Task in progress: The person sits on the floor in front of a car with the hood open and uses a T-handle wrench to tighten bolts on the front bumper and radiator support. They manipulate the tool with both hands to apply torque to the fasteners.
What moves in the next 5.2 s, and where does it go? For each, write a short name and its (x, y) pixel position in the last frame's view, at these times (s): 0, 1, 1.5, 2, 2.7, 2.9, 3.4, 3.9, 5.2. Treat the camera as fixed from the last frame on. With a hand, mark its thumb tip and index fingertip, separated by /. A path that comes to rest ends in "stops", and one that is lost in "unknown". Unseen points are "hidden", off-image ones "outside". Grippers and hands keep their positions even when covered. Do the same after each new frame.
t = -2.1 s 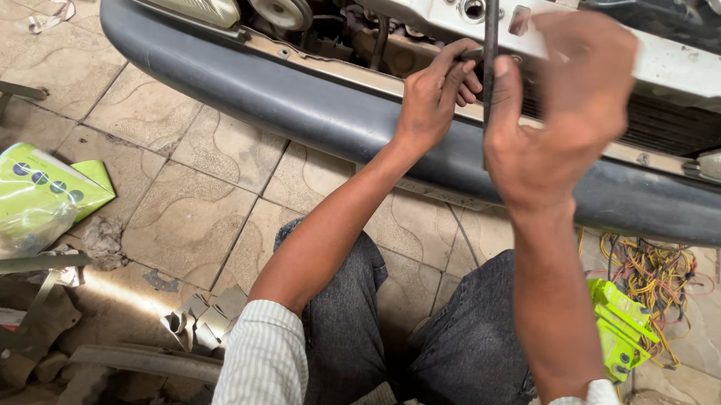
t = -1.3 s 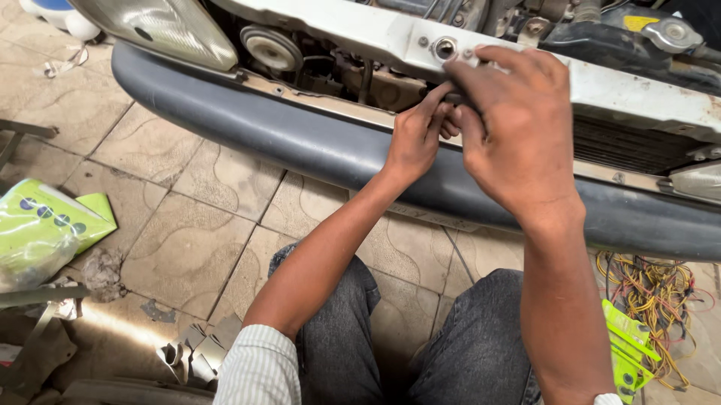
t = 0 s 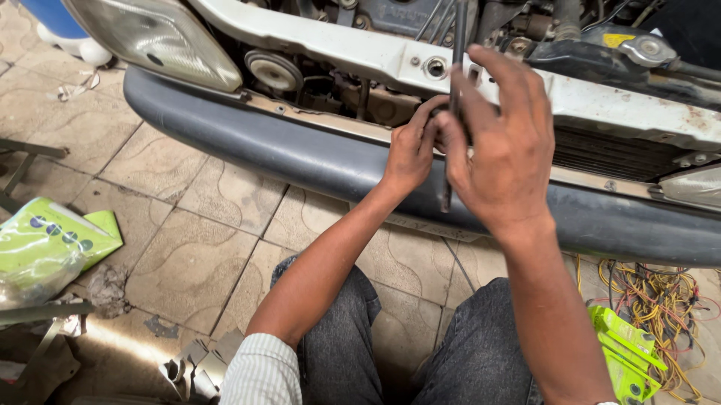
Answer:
black T-handle socket wrench: (453, 107) (447, 115) (428, 116) (442, 110) (451, 107) (416, 130) (440, 121) (428, 123) (432, 121)
right hand: (448, 114)/(455, 79) (456, 119)/(443, 104) (460, 125)/(429, 98) (453, 132)/(448, 88) (440, 128)/(479, 62) (454, 135)/(428, 108) (448, 131)/(441, 63) (435, 119)/(464, 104) (456, 145)/(445, 117)

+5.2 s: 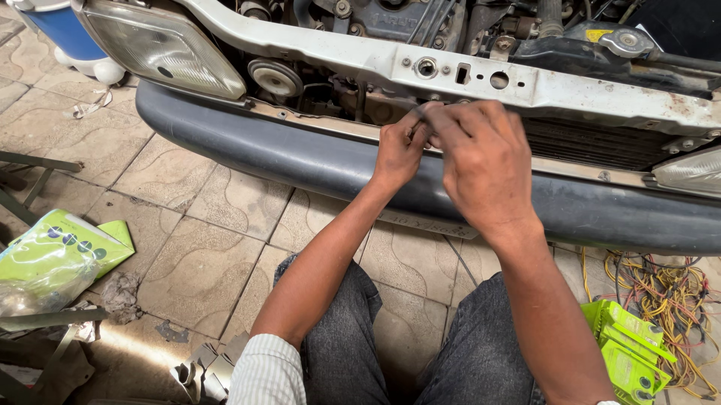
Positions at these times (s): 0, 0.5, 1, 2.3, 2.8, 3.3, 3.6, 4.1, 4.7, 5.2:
black T-handle socket wrench: (426, 119) (441, 115) (485, 128) (512, 263) (504, 268) (483, 271) (479, 267) (472, 269) (470, 268) (466, 266)
left hand: (430, 124)/(437, 103) (433, 133)/(439, 112) (435, 135)/(440, 122) (407, 109)/(403, 105) (409, 111)/(400, 106) (425, 141)/(411, 133) (416, 145)/(414, 141) (420, 140)/(418, 141) (424, 139)/(422, 135) (438, 105)/(430, 97)
right hand: (448, 140)/(436, 113) (440, 140)/(441, 95) (533, 128)/(518, 107) (479, 252)/(478, 244) (466, 254)/(471, 242) (448, 253)/(459, 241) (446, 248)/(461, 237) (443, 249)/(456, 237) (441, 249)/(456, 236) (438, 250)/(452, 236)

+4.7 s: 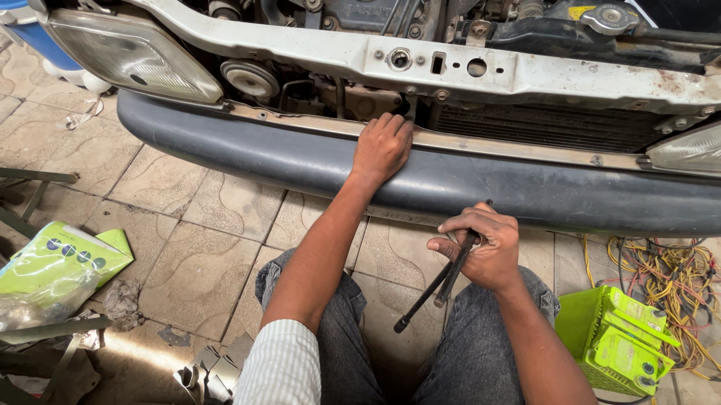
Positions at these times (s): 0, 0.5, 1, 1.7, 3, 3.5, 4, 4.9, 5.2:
black T-handle socket wrench: (457, 263) (453, 261) (452, 259) (448, 262) (435, 234) (418, 231) stops
left hand: (409, 131)/(407, 127) (417, 95)/(408, 88) (412, 89)/(398, 102) (409, 89)/(410, 110) (438, 210)/(444, 248) (425, 216)/(420, 243) stops
right hand: (427, 245)/(442, 230) (423, 246)/(438, 231) (422, 246)/(437, 231) (418, 251)/(434, 233) (441, 225)/(445, 212) (442, 89)/(444, 112) (442, 88)/(431, 106) (442, 88)/(427, 106) (435, 94)/(438, 107)

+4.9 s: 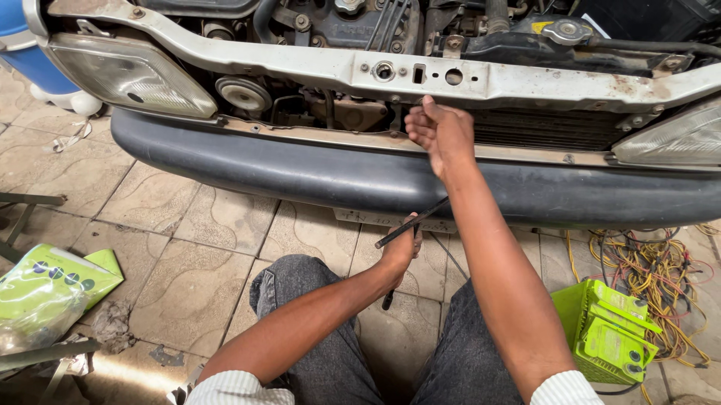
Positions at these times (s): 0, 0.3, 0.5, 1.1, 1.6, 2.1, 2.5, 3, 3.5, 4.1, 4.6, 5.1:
black T-handle socket wrench: (410, 227) (409, 230) (407, 227) (403, 227) (398, 236) (397, 240) stops
left hand: (412, 215)/(412, 239) (413, 218)/(413, 240) (410, 216)/(412, 239) (406, 217)/(408, 237) (397, 228)/(401, 252) (396, 235)/(395, 258) stops
right hand: (425, 97)/(412, 113) (418, 103)/(422, 115) (422, 98)/(404, 115) (414, 106)/(416, 118) (639, 115)/(644, 128) (611, 132)/(614, 144) (611, 132)/(603, 147) (615, 134)/(615, 144) (615, 131)/(622, 143) (629, 126)/(628, 137) (621, 125)/(630, 137) (658, 108)/(638, 126)

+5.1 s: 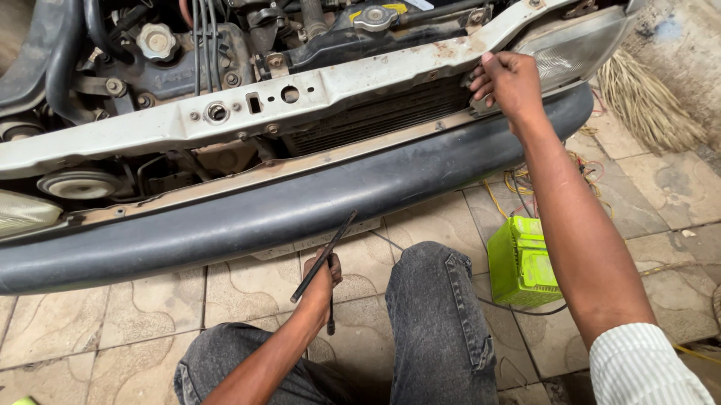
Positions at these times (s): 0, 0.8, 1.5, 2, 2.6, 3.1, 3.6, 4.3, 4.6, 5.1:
right hand: (486, 53)/(478, 74) (479, 59)/(486, 75) (485, 49)/(476, 71) (483, 55)/(481, 72) (481, 60)/(488, 76) (479, 61)/(484, 74) (482, 66)/(488, 61) (482, 57)/(488, 57) (484, 63)/(494, 68) (479, 70)/(489, 78)

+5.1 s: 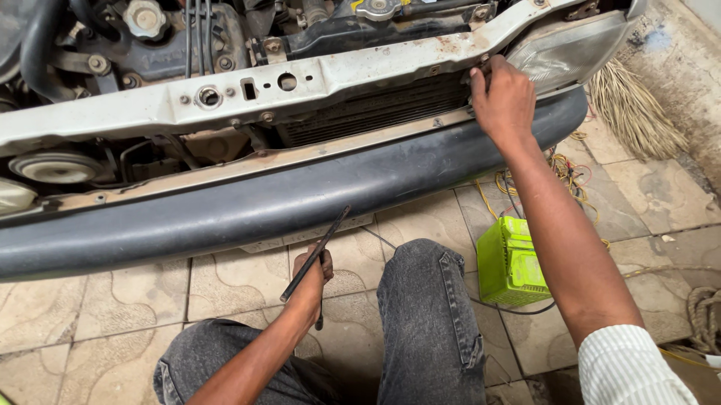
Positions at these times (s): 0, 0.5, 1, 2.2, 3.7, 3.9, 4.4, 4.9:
black T-handle socket wrench: (317, 253) (323, 252) (325, 255) (322, 255) (332, 250) (332, 250) (330, 248) (327, 246)
left hand: (312, 241)/(322, 268) (319, 240)/(327, 267) (322, 242)/(328, 270) (319, 243)/(327, 270) (327, 238)/(332, 263) stops
right hand: (478, 68)/(488, 77) (477, 69)/(484, 78) (475, 75)/(481, 90) (463, 89)/(469, 107) (392, 20)/outside (372, 22)/outside (357, 19)/(379, 6) (355, 17)/(377, 7)

